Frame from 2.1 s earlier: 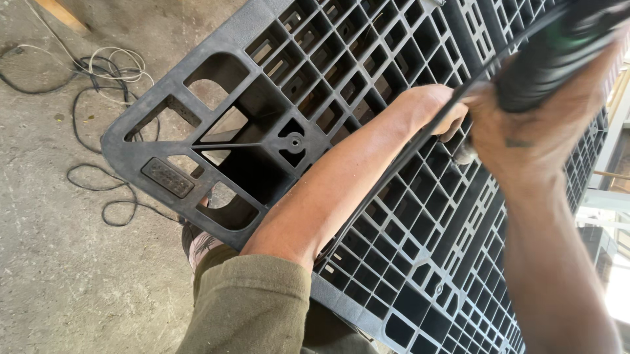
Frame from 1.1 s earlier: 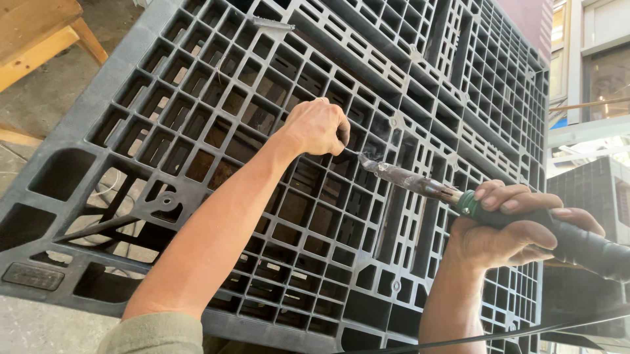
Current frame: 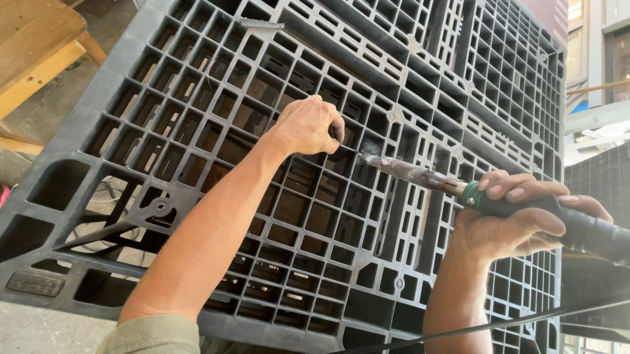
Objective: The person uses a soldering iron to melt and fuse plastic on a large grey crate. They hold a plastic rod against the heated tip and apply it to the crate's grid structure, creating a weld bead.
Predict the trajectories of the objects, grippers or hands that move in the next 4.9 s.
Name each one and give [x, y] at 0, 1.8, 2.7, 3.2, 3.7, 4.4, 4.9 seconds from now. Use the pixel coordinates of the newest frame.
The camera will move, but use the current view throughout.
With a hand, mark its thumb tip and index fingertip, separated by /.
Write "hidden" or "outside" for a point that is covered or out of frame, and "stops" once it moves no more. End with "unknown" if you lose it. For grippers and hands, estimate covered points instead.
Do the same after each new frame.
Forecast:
soldering iron with green and black handle: [471, 195] [495, 297] [457, 221] [431, 232] [429, 224] [435, 216] [440, 216]
short dark grey plastic rod: [345, 147] [345, 142] [249, 114] [273, 103] [272, 107] [268, 112] [267, 111]
left hand: [328, 147]/[336, 144] [335, 125]/[348, 135] [271, 125]/[278, 117] [289, 121]/[297, 116] [293, 123]/[301, 119] [283, 127]/[295, 121] [282, 125]/[292, 121]
right hand: [551, 232]/[547, 201] [565, 336]/[546, 312] [532, 259]/[505, 243] [501, 270]/[478, 253] [490, 257]/[470, 252] [496, 262]/[473, 253] [499, 263]/[476, 252]

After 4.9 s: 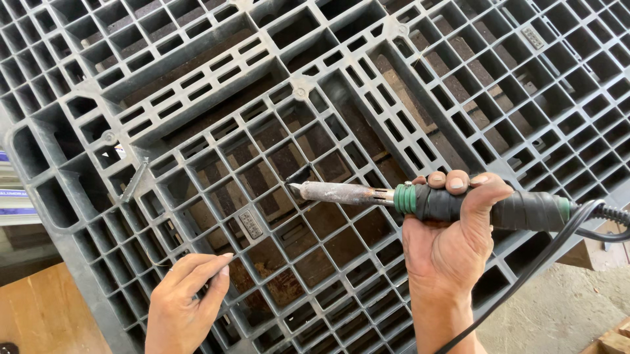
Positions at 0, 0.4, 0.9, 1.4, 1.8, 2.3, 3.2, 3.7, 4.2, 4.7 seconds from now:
short dark grey plastic rod: [205, 285] [204, 289] [203, 290] [203, 289] [202, 290] [202, 290] [201, 293] stops
left hand: [226, 269]/[227, 257] [226, 271]/[226, 257] [223, 272]/[225, 259] [224, 274]/[224, 260] [223, 274]/[223, 260] [222, 273]/[223, 259] [222, 275]/[222, 261] [219, 278]/[221, 263] stops
right hand: [505, 198]/[476, 191] [489, 189]/[485, 196] [457, 200]/[473, 194] [458, 206]/[472, 197] [457, 208]/[470, 197] [463, 210]/[474, 201] [453, 202]/[469, 190] [456, 198]/[473, 191] [456, 197]/[472, 188] [457, 193]/[473, 184]

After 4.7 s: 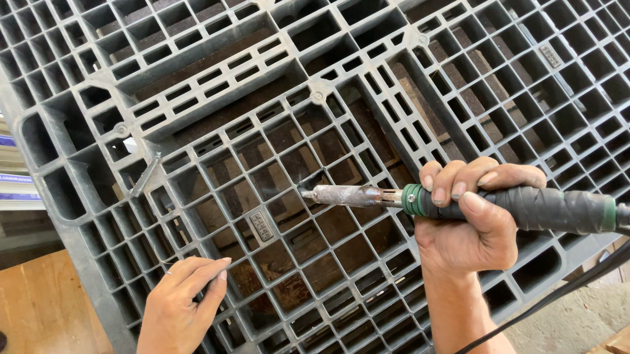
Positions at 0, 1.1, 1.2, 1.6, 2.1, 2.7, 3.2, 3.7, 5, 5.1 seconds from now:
soldering iron with green and black handle: [413, 200] [416, 195] [428, 197] [437, 188] [435, 189] [430, 191] [433, 189] [431, 185] stops
right hand: [473, 199]/[488, 192] [480, 186]/[496, 184] [493, 182]/[510, 183] [511, 159]/[531, 158] [504, 165]/[527, 157] [497, 169]/[511, 170] [502, 162]/[523, 160] [502, 156]/[525, 149] [511, 149]/[513, 153] [515, 150]/[512, 153]

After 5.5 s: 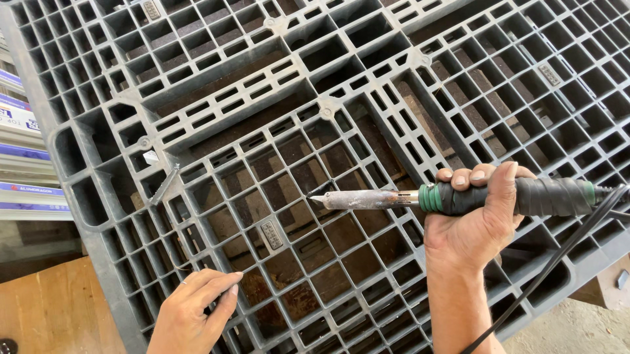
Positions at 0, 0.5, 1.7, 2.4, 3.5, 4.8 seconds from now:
soldering iron with green and black handle: [429, 198] [441, 206] [424, 220] [473, 235] [427, 233] [422, 223]
short dark grey plastic rod: [212, 306] [212, 303] [210, 291] [316, 183] [324, 184] [325, 182]
left hand: [234, 292]/[237, 276] [232, 287]/[234, 272] [236, 277]/[233, 259] [302, 192]/[298, 188] [308, 191]/[316, 185] [310, 194]/[318, 185]
right hand: [515, 167]/[511, 171] [522, 178]/[520, 190] [486, 217]/[498, 213] [558, 251]/[563, 241] [486, 241]/[502, 226] [474, 219]/[497, 209]

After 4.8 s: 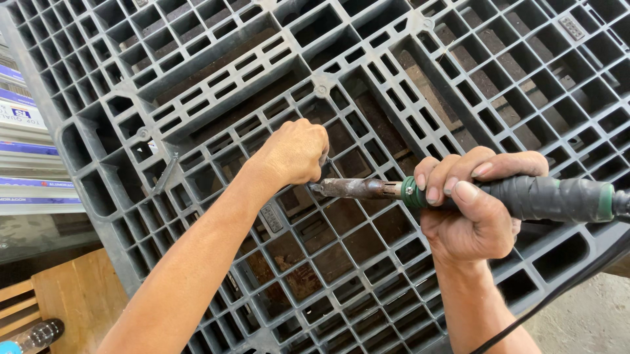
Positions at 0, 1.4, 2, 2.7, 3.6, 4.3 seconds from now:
soldering iron with green and black handle: [413, 192] [412, 194] [412, 194] [515, 205] [582, 204] [580, 207]
right hand: [467, 183]/[492, 170] [465, 188]/[483, 182] [461, 186]/[483, 175] outside outside outside/[619, 235]

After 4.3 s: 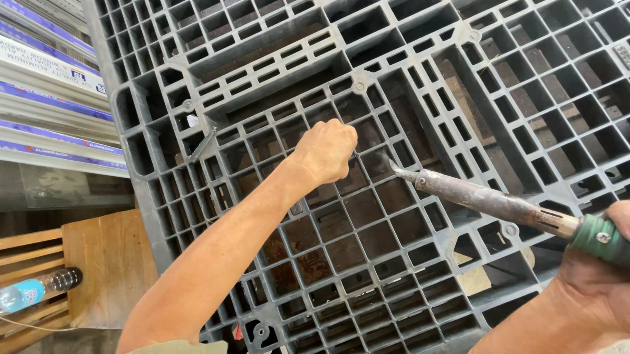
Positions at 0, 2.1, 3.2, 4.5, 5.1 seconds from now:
soldering iron with green and black handle: [598, 237] [497, 197] [460, 173] [559, 195] [529, 199]
short dark grey plastic rod: [353, 155] [255, 202] [254, 212] [340, 156] [343, 161]
left hand: [331, 157]/[336, 156] [274, 186]/[274, 174] [268, 191]/[266, 177] [330, 164]/[323, 164] [338, 164]/[338, 163]
right hand: outside [581, 153]/[581, 188] [512, 158]/[536, 161] outside [623, 192]/[610, 204]

